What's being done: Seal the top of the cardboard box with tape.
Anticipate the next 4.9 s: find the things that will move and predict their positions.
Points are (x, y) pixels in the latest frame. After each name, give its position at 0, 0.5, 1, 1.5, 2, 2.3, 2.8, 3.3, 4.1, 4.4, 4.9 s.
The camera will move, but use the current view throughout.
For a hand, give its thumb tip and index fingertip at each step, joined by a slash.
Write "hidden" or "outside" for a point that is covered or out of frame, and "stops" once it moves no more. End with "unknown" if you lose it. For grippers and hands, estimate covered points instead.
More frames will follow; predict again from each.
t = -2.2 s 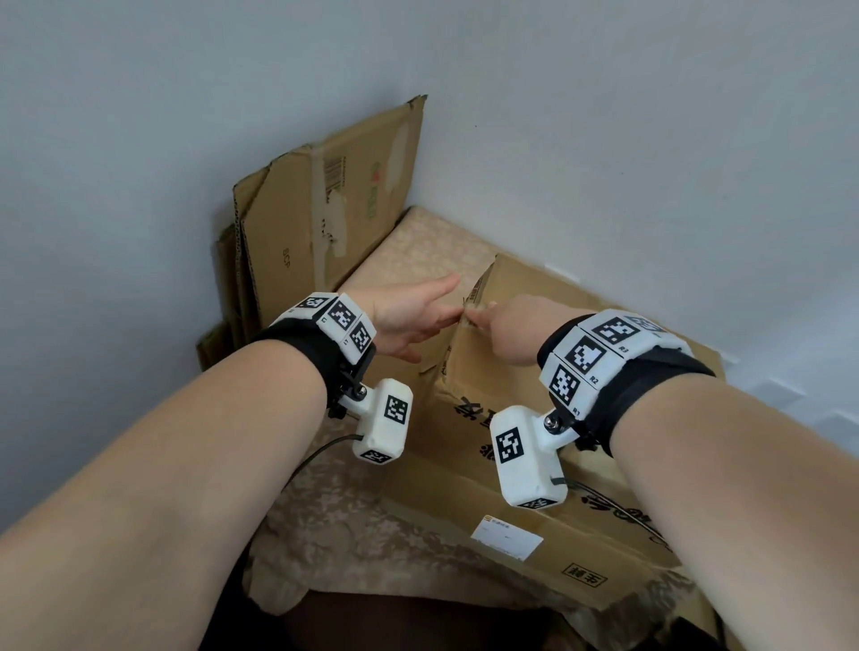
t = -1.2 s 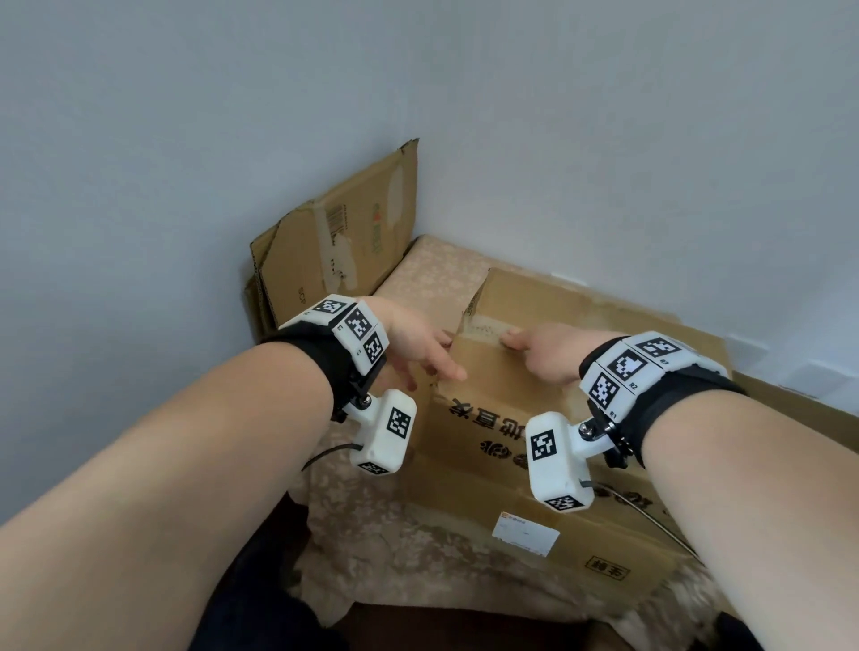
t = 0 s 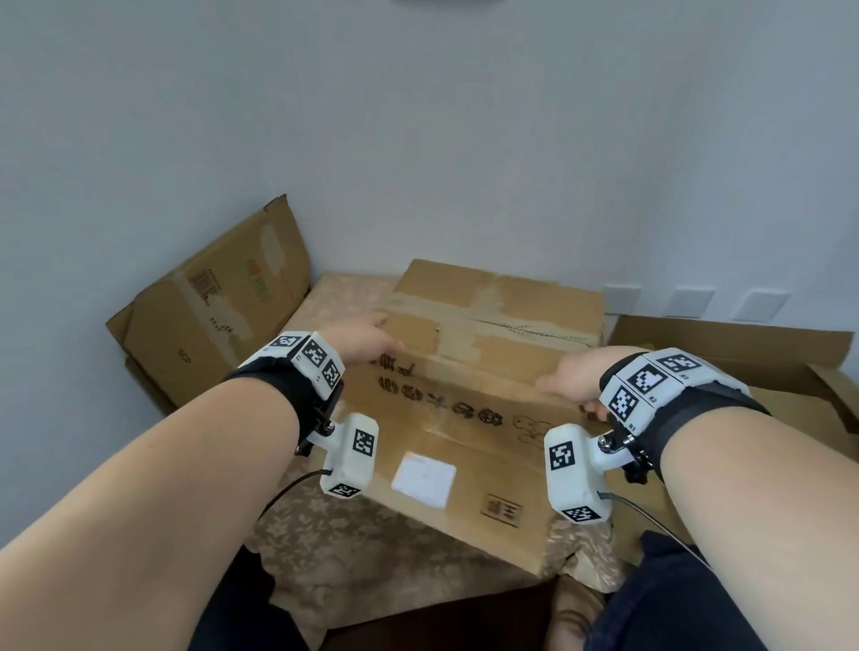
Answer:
taped brown cardboard box: (481, 369) (473, 330) (480, 328) (457, 337) (432, 335) (432, 329) (431, 325) (430, 327) (429, 328) (436, 320) (443, 320)
yellow tape roll: hidden (578, 412) (576, 395) (527, 408) (462, 427) (467, 434) stops
left hand: (403, 345)/(385, 321) (457, 368)/(441, 330) (511, 393)/(495, 337) (423, 384)/(433, 325) (355, 386)/(377, 325) (422, 409)/(428, 325) (447, 401)/(445, 312) (445, 401)/(453, 329) (412, 396)/(473, 360) (444, 351)/(466, 334) (459, 325)/(429, 313)
right hand: (538, 377)/(564, 389) (535, 372)/(539, 387) (586, 384)/(591, 371) (528, 407)/(552, 418) (470, 407)/(481, 423) (495, 336)/(494, 325) (482, 344)/(483, 324) (481, 351)/(483, 332) (483, 354)/(486, 337) stops

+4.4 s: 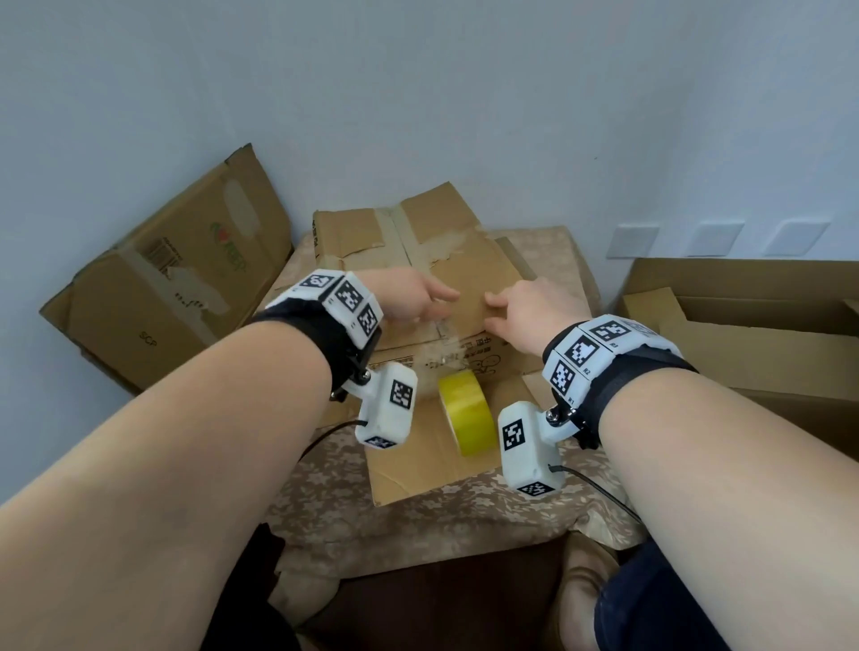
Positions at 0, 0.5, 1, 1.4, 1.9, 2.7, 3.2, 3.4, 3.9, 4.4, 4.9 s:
taped brown cardboard box: (423, 282) (431, 281) (421, 289) (418, 293) (423, 294) (422, 296) (420, 294) (422, 292) (422, 291) (408, 291) (402, 296)
yellow tape roll: (467, 412) (467, 412) (467, 412) (467, 412) (467, 412) (462, 419) (461, 418) (460, 415) (463, 411) (427, 412) (427, 412)
small blue box cutter: hidden hidden hidden hidden hidden (509, 416) (502, 402) (502, 395) (518, 396) (533, 374) (492, 367)
left hand: (433, 317)/(459, 296) (452, 284)/(418, 272) (468, 334)/(437, 301) (467, 378)/(447, 334) (446, 327)/(442, 307) (458, 344)/(442, 295) (463, 351)/(442, 293) (461, 353)/(442, 293) (451, 357)/(441, 290) (389, 354)/(425, 291) (368, 333)/(372, 319)
right hand: (481, 317)/(481, 295) (483, 320)/(480, 293) (486, 320)/(483, 296) (486, 327)/(480, 294) (493, 338)/(520, 328) (447, 393)/(473, 415) (446, 381)/(468, 406) (444, 377)/(469, 399) (448, 353)/(486, 392) (514, 371)/(499, 367) (479, 365)/(466, 357)

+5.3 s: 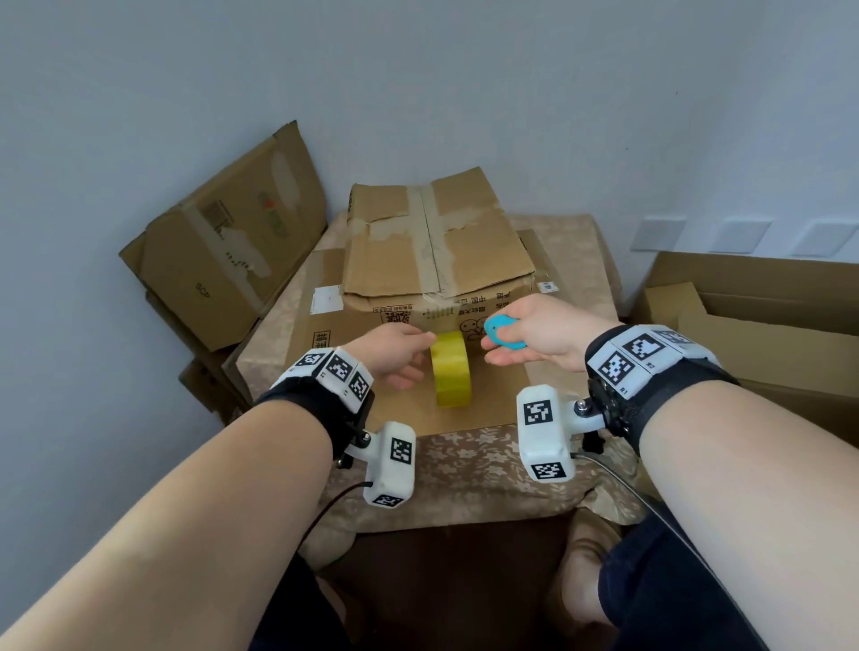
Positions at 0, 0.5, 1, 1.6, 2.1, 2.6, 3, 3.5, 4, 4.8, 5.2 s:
yellow tape roll: (451, 368) (448, 369) (445, 372) (447, 377) (449, 383) (447, 384) (442, 386) (426, 410) (445, 399) (455, 401) (454, 404)
small blue box cutter: (502, 330) (476, 320) (465, 315) (451, 317) (451, 323) (449, 328) (471, 334) (482, 333) (493, 323) (506, 321) (507, 328)
left hand: (435, 335)/(427, 337) (441, 355)/(431, 348) (436, 354)/(436, 343) (438, 359)/(446, 352) (442, 355)/(444, 350) (440, 357)/(447, 352) (438, 359)/(441, 350) (427, 376)/(433, 375) (448, 371)/(461, 349) (457, 372)/(465, 346) (459, 375)/(467, 349)
right hand: (498, 335)/(489, 322) (467, 328)/(461, 325) (455, 323)/(450, 319) (440, 326)/(442, 321) (441, 330)/(443, 321) (447, 332)/(445, 324) (474, 333)/(473, 329) (486, 338)/(477, 336) (464, 352)/(465, 339) (479, 343)/(468, 333) (474, 348)/(476, 349)

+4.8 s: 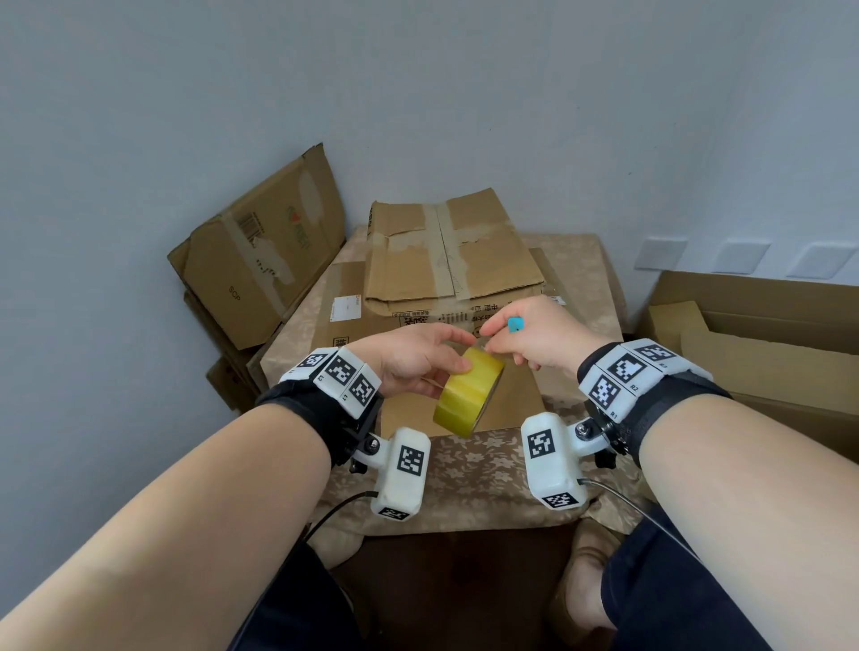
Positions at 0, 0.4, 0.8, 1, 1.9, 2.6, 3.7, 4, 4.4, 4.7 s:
taped brown cardboard box: (450, 268) (450, 268) (450, 268) (450, 268) (449, 269) (473, 262) (498, 277) (487, 275) (475, 267) (476, 269)
yellow tape roll: (468, 391) (468, 392) (470, 374) (455, 353) (296, 328) (287, 320) (298, 329) stops
small blue box cutter: (515, 323) (516, 330) (516, 326) (507, 310) hidden hidden (565, 280) (572, 345) (524, 344) (527, 348)
left hand: (470, 367)/(477, 346) (471, 370)/(480, 348) (463, 358)/(475, 335) (444, 337)/(456, 316) (288, 333)/(291, 328) (339, 316)/(337, 298) (467, 319)/(465, 271) (431, 313)/(448, 269) (444, 307)/(478, 266) (483, 287)/(484, 273)
right hand: (491, 343)/(481, 334) (486, 347)/(487, 348) (482, 323)/(492, 341) (479, 306)/(483, 319) (376, 323)/(352, 297) (386, 286)/(394, 275) (550, 280)/(548, 290) (532, 301)/(536, 324) (490, 319)/(490, 330) (494, 323)/(491, 328)

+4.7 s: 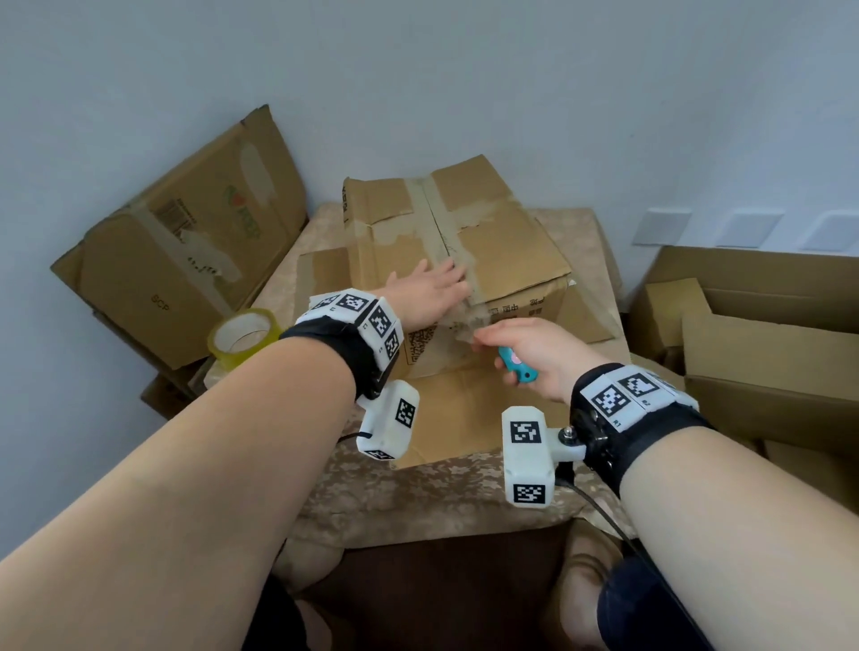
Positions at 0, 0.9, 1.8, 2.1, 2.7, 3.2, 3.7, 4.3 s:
taped brown cardboard box: (454, 262) (455, 260) (455, 268) (450, 268) (456, 291) (472, 326) (467, 323) (464, 309)
small blue box cutter: (517, 365) (517, 378) (546, 311) (555, 288) (581, 304) hidden hidden hidden
left hand: (462, 291)/(463, 270) (486, 327)/(468, 262) (467, 349)/(476, 266) (469, 333)/(469, 265) (415, 322)/(371, 294) (454, 368)/(395, 309) (464, 387)/(417, 309) (437, 372)/(407, 337)
right hand: (476, 336)/(473, 341) (473, 348)/(472, 355) (538, 258)/(564, 242) (528, 283)/(529, 254) (543, 308)/(551, 284) (511, 350)/(566, 325) (470, 387)/(511, 313) (474, 373)/(507, 297)

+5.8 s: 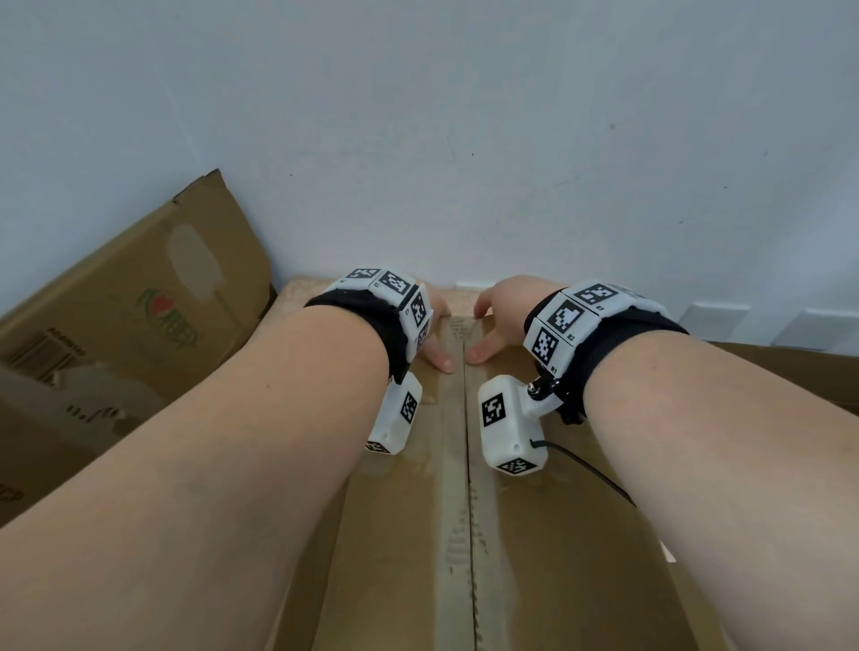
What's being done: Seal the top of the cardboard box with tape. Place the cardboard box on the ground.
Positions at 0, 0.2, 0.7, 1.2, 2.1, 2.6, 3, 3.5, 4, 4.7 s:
taped brown cardboard box: (472, 497) (469, 483) (469, 483) (471, 510) (471, 550) (481, 550) (486, 530) (523, 530) (593, 555) hidden
left hand: (451, 370)/(440, 323) (464, 334)/(445, 307) (452, 301)/(426, 305) (406, 368)/(377, 341) (269, 608)/(263, 592) outside/(282, 646) (318, 622)/(330, 645) (329, 635)/(353, 630) (350, 587)/(364, 583) unknown
right hand: (463, 361)/(484, 328) (465, 334)/(489, 312) (490, 310)/(493, 315) (530, 378)/(554, 345) (614, 579)/(642, 480) (640, 583)/(670, 519) (664, 586)/(675, 537) (763, 603)/(727, 587) outside/(855, 591) outside

